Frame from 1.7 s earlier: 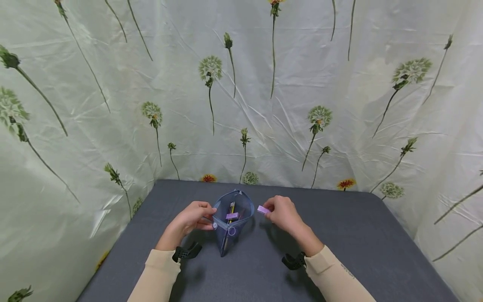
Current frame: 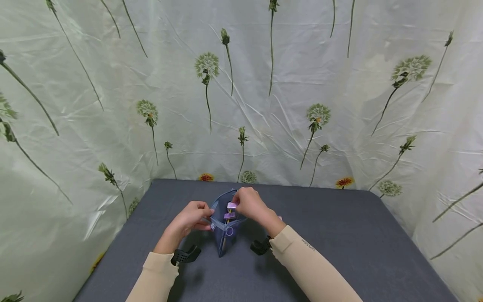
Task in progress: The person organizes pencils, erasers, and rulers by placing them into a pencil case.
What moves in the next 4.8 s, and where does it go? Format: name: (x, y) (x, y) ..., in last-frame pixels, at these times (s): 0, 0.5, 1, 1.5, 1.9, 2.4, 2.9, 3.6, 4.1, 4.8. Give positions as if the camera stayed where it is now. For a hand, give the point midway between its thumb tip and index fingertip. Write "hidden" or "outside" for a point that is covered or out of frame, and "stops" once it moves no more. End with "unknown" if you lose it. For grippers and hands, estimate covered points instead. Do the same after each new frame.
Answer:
small purple eraser: (232, 206) (228, 215) stops
right hand: (232, 207) (233, 207) (239, 207) (254, 208) (267, 212) (273, 217) (274, 220) (274, 222) (273, 223) (270, 217)

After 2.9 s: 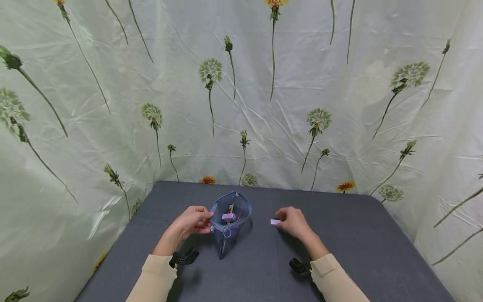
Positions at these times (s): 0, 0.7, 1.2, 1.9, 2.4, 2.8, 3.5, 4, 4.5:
small purple eraser: (275, 222) (275, 222) (275, 223) (271, 217) (263, 213) (254, 211) (241, 212) (234, 216) (232, 226)
right hand: (275, 222) (274, 225) (274, 225) (270, 220) (261, 215) (253, 214) (242, 215) (233, 219) (238, 212)

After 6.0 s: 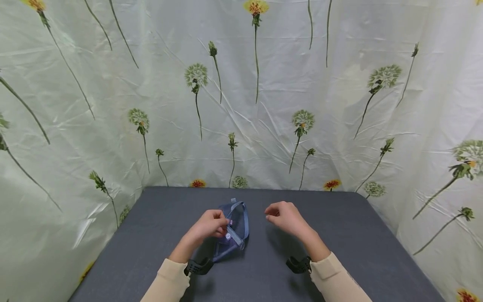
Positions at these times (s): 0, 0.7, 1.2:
left hand: (224, 225) (233, 232) (238, 237)
right hand: (264, 218) (264, 227) (264, 233)

